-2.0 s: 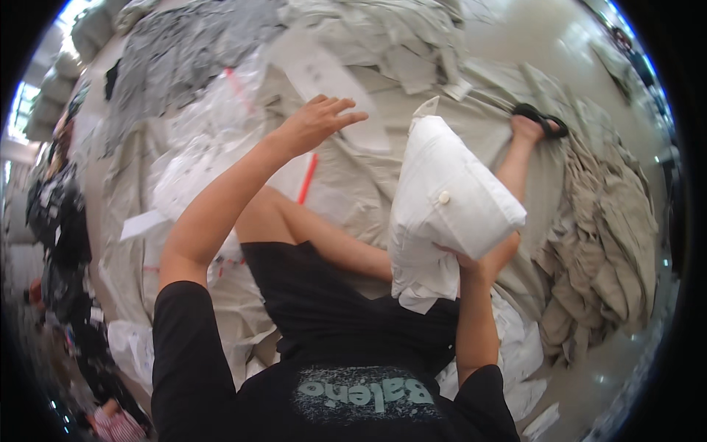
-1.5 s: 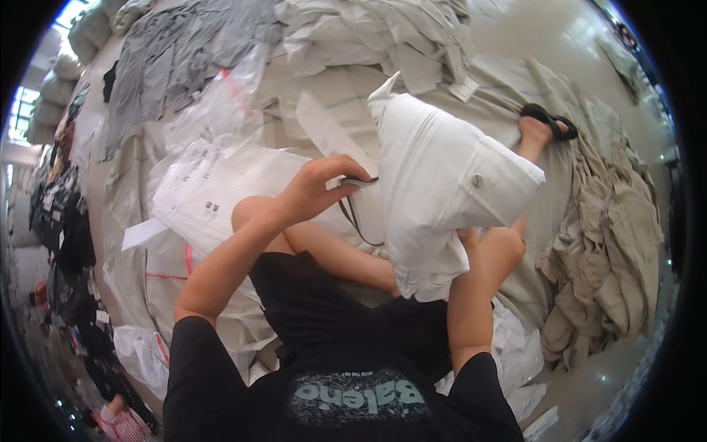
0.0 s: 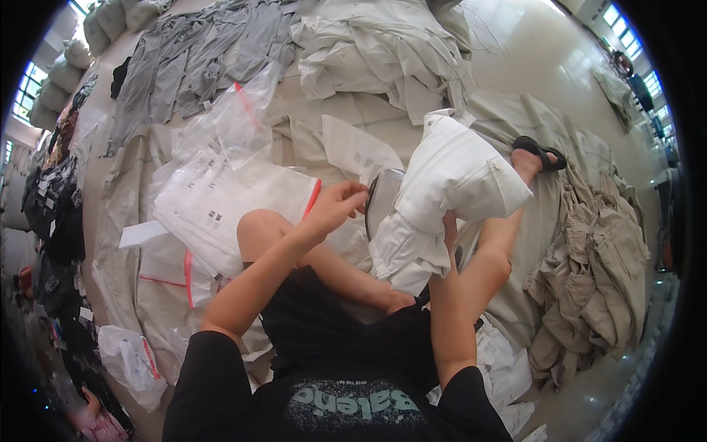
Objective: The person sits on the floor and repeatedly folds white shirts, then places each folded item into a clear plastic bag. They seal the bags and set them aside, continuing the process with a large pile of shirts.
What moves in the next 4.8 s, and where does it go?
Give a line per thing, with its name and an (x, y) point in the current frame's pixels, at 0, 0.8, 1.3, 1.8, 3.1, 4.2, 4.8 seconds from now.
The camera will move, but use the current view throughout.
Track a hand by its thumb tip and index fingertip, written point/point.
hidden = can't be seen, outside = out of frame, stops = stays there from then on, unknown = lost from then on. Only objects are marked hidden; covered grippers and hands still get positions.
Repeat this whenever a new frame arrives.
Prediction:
white shirt: (447, 193) (448, 200) (423, 212) (453, 218) (354, 228) (365, 192) (373, 184)
clear plastic bag with black zipper: (362, 164) (371, 175) (335, 172) (323, 84) (306, 163) (328, 141) (361, 130)
left hand: (363, 198)/(368, 193) (322, 193)/(328, 190) (279, 166)/(292, 161) (339, 150)/(349, 144) (315, 189)/(321, 181) (325, 189)/(339, 177) (345, 177)/(348, 170)
right hand: (445, 206)/(427, 187) (443, 214)/(427, 199) (468, 217)/(468, 195) (444, 237)/(446, 217) (388, 248)/(372, 224) (386, 214)/(389, 192) (381, 209)/(399, 190)

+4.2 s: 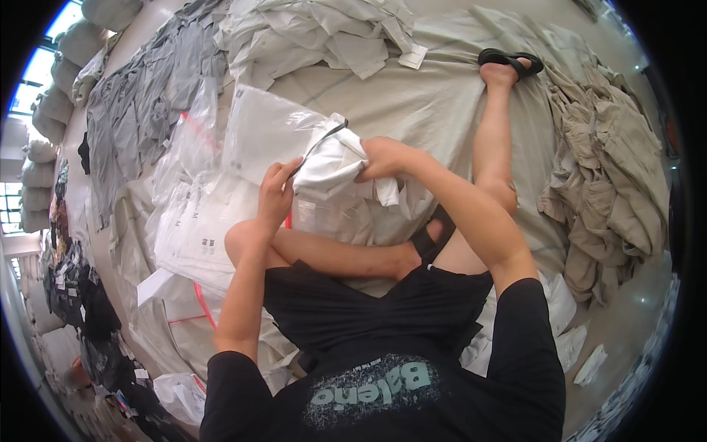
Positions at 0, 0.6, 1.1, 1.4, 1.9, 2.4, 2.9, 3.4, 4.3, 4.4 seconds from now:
white shirt: (334, 166) (340, 154) (337, 157) (338, 156) (337, 140) (340, 156) (344, 132) (335, 124) (344, 139) (343, 138)
clear plastic bag with black zipper: (276, 133) (300, 109) (305, 111) (294, 118) (310, 106) (315, 121) (329, 109) (330, 118) (341, 133) (341, 134)
left hand: (292, 180)/(300, 162) (303, 161)/(303, 154) (312, 156)/(315, 147) (336, 149)/(332, 152) (332, 190)/(334, 188) (306, 196)/(304, 190) (333, 206)/(331, 195) (334, 201)/(321, 181) (353, 201)/(346, 196) (351, 202)/(344, 198)
right hand: (361, 181)/(360, 157) (357, 177)/(371, 150) (351, 180)/(368, 157) (344, 182)/(359, 163) (339, 167)/(355, 157) (341, 171)/(342, 153) (350, 166)/(365, 143) (336, 153)/(378, 119) (348, 187)/(337, 165) (349, 183)/(339, 160)

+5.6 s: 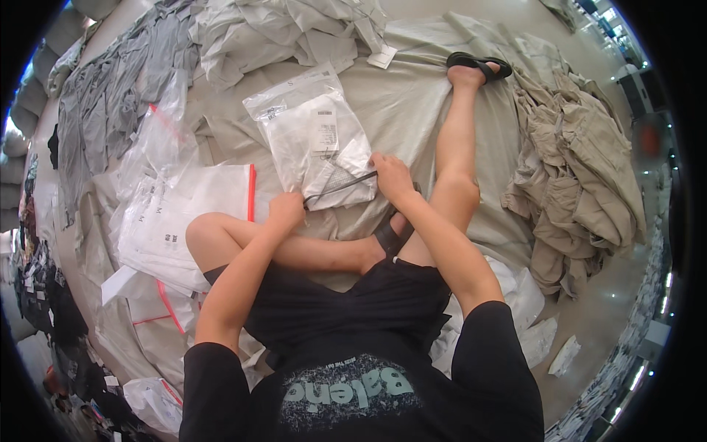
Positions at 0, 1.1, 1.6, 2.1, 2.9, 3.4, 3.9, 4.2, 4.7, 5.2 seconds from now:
white shirt: (320, 149) (274, 107) (325, 121) (324, 105) (318, 167) (278, 170) (600, 288) (565, 344) stops
clear plastic bag with black zipper: (315, 138) (269, 108) (322, 120) (324, 105) (318, 167) (282, 167) (600, 288) (565, 344) stops
left hand: (298, 205)/(295, 205) (362, 95)/(360, 84) (295, 84)/(298, 81) (232, 134)/(229, 127) (299, 146)/(291, 153) (216, 126)/(222, 124) (295, 173)/(296, 175) (293, 177)/(292, 177) (297, 173)/(297, 171) (293, 155)/(291, 151)
right hand: (381, 168)/(377, 164) (381, 92)/(374, 87) (392, 89)/(391, 85) (416, 96)/(408, 100) (319, 151)/(331, 126) (347, 162)/(329, 158) (598, 332)/(595, 315) (505, 273)/(502, 262) (345, 88)/(344, 80) (340, 6)/(344, 11)

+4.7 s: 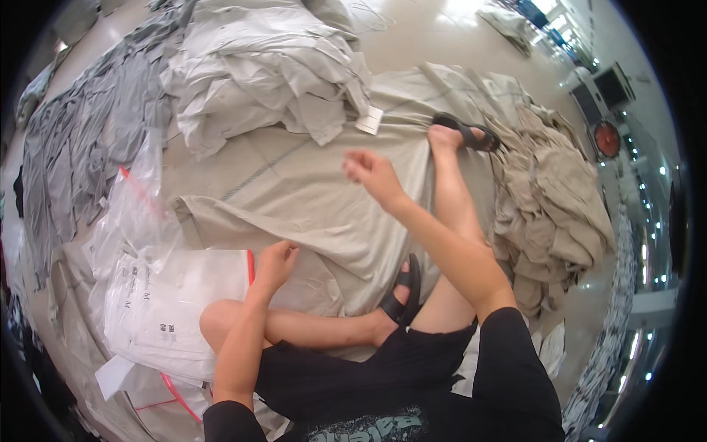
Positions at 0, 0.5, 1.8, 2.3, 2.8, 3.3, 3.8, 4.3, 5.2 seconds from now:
white shirt: (276, 55) (270, 58) (254, 202) (252, 204) (258, 204) (250, 194) (182, 224) (293, 229) (302, 202)
left hand: (293, 251)/(292, 249) (289, 235)/(286, 231) (294, 287)/(283, 267) (287, 280)/(273, 266) (286, 283)/(270, 267) (252, 273)/(246, 262) (57, 238)/(49, 221) (109, 260)/(102, 240) (194, 164)/(173, 147)
right hand: (345, 165)/(342, 154) (329, 65)/(333, 71) (311, 261)/(317, 257) (298, 225)/(301, 224) (296, 258)/(299, 264) (318, 205)/(306, 177) (282, 92)/(283, 74) (518, 71)/(506, 50) (354, 146)/(358, 116)

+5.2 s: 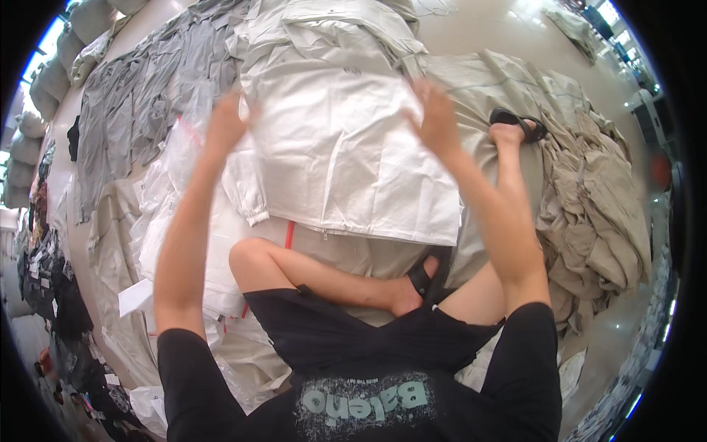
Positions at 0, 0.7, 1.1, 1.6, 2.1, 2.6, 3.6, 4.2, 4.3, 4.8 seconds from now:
white shirt: (348, 155) (334, 166) (331, 149) (344, 137) (357, 165) (379, 170) (369, 172) (368, 170) (362, 167) (339, 163)
left hand: (253, 110)/(236, 96) (139, 177)/(143, 180) (137, 104)/(149, 102) (407, 148)/(410, 133) (291, 216)/(288, 204) (330, 150)/(323, 143) (313, 121)/(319, 107) (342, 154)/(335, 129) (341, 153)/(334, 129) (324, 179)/(320, 160)
right hand: (404, 112)/(410, 83) (392, 176)/(396, 156) (296, 137)/(300, 117) (426, 145)/(401, 141) (423, 173)/(415, 168) (462, 159)/(456, 159) (315, 243)/(313, 236) (415, 196)/(427, 175) (381, 196)/(396, 165) (357, 218)/(361, 183)

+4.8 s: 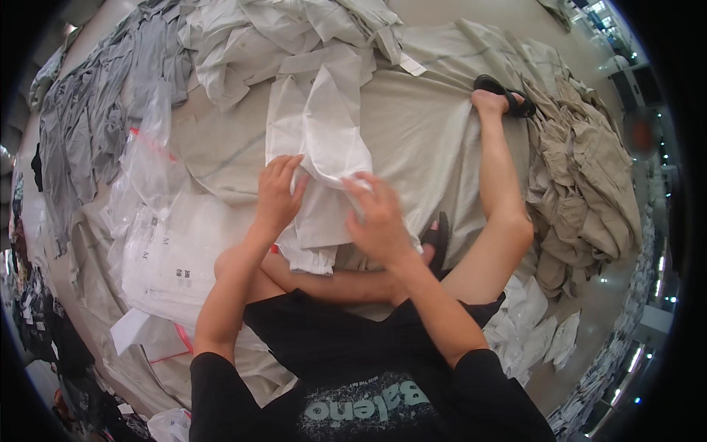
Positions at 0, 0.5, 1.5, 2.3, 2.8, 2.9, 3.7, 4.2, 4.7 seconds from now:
white shirt: (318, 155) (321, 171) (320, 146) (326, 209) (321, 204) (315, 205) (328, 197) (340, 198) (343, 172)
left hand: (303, 173)/(295, 153) (304, 153)/(294, 138) (343, 180)/(335, 154) (291, 185)/(286, 193) (291, 187)/(272, 193) (290, 189)/(275, 193) (306, 202)/(303, 200) (322, 209)/(295, 198) (361, 220)/(336, 199)
right hand: (345, 215)/(346, 177) (334, 249)/(335, 227) (346, 76)/(339, 70) (332, 186)/(327, 164) (313, 156)/(328, 133) (311, 154)/(332, 127) (355, 195)/(380, 172) (361, 193)/(366, 180) (336, 204)/(345, 180)

